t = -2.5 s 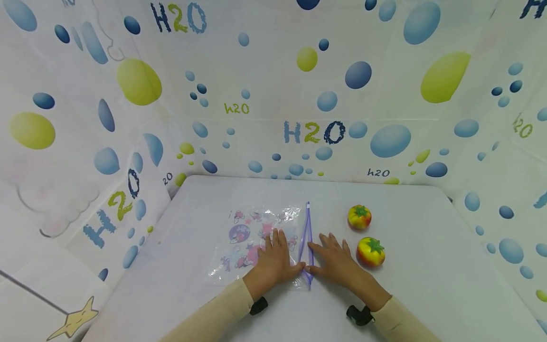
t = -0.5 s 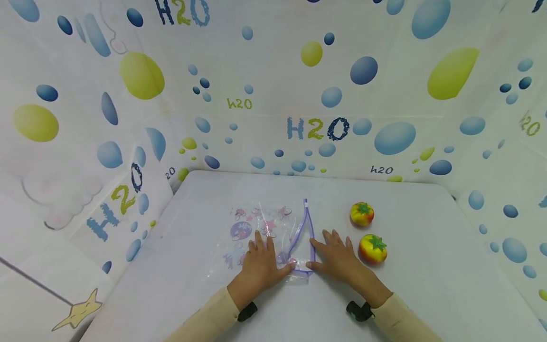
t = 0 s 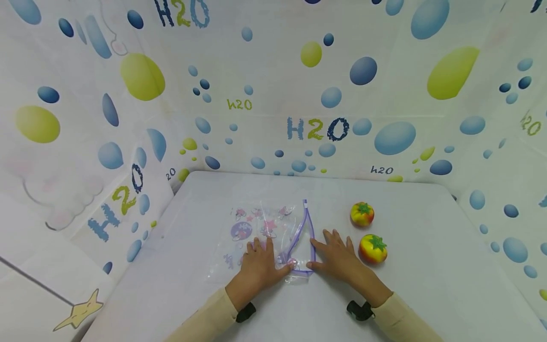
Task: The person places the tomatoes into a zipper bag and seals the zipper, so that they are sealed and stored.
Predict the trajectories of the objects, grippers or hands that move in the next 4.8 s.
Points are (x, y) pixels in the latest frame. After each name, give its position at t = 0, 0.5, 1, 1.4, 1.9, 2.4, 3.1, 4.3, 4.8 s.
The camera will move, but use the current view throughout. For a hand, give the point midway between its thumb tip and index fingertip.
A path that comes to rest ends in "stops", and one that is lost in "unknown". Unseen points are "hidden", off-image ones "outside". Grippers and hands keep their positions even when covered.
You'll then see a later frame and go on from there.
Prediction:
yellow-red tomato with green stem: (373, 250) (373, 250) (373, 250) (373, 250) (373, 250) (372, 248) (372, 248) (370, 248) (360, 246)

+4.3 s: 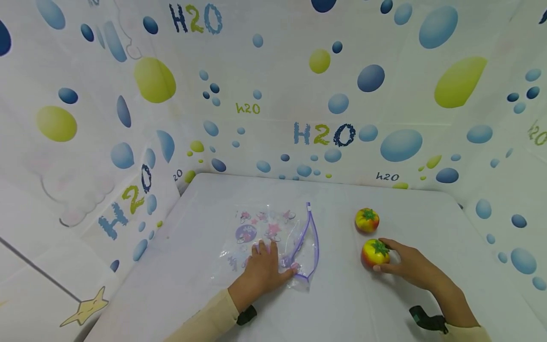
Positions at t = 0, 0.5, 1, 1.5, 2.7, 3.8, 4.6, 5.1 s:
yellow-red tomato with green stem: (375, 254) (365, 251) (352, 250) (335, 249) (313, 245) (308, 241) (301, 236) (298, 234)
right hand: (369, 254) (359, 252) (345, 251) (329, 249) (307, 246) (304, 248) (299, 242) (300, 245)

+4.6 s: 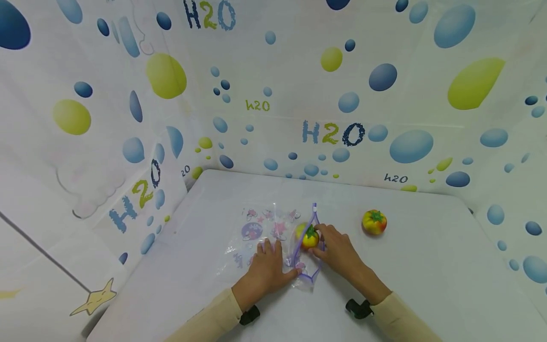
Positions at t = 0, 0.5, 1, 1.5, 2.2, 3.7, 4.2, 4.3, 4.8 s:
yellow-red tomato with green stem: (308, 236) (304, 234) (298, 231) (293, 227) (288, 220) stops
right hand: (306, 241) (307, 245) (301, 243) (297, 239) (294, 238) (292, 239) (289, 231) (291, 230) (294, 230)

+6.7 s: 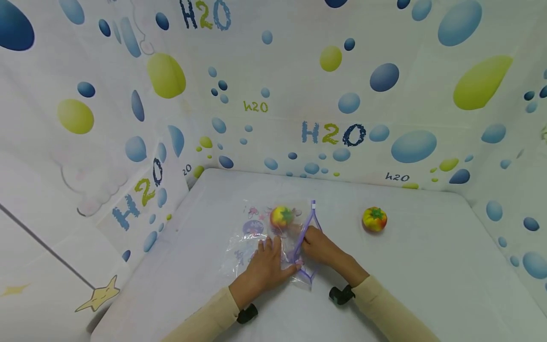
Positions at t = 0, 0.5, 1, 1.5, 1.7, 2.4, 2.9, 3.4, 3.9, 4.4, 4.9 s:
yellow-red tomato with green stem: (374, 219) (374, 219) (374, 219) (374, 219) (375, 220) (375, 221) (375, 221) (371, 220) (365, 221) (357, 224) (345, 230)
right hand: (290, 235) (304, 238) (341, 216) (366, 214) (369, 216) (369, 220) (370, 220) (366, 220) (360, 220) (352, 224) (341, 230)

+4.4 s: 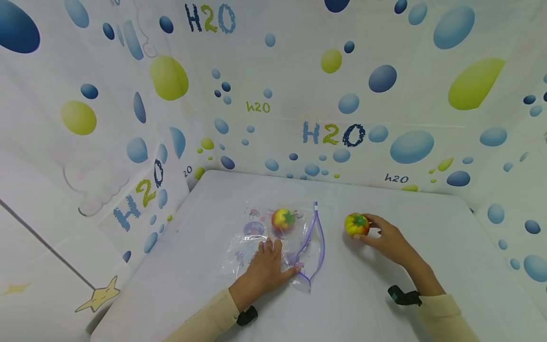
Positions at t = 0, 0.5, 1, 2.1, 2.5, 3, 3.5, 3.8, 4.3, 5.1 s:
yellow-red tomato with green stem: (356, 225) (344, 231) (337, 235) (323, 246) (319, 248) (316, 248) (315, 248) (313, 246) (308, 242) (297, 233)
right hand: (351, 225) (340, 231) (333, 235) (317, 246) (314, 247) (314, 251) (314, 255) (313, 254) (310, 254) (302, 250)

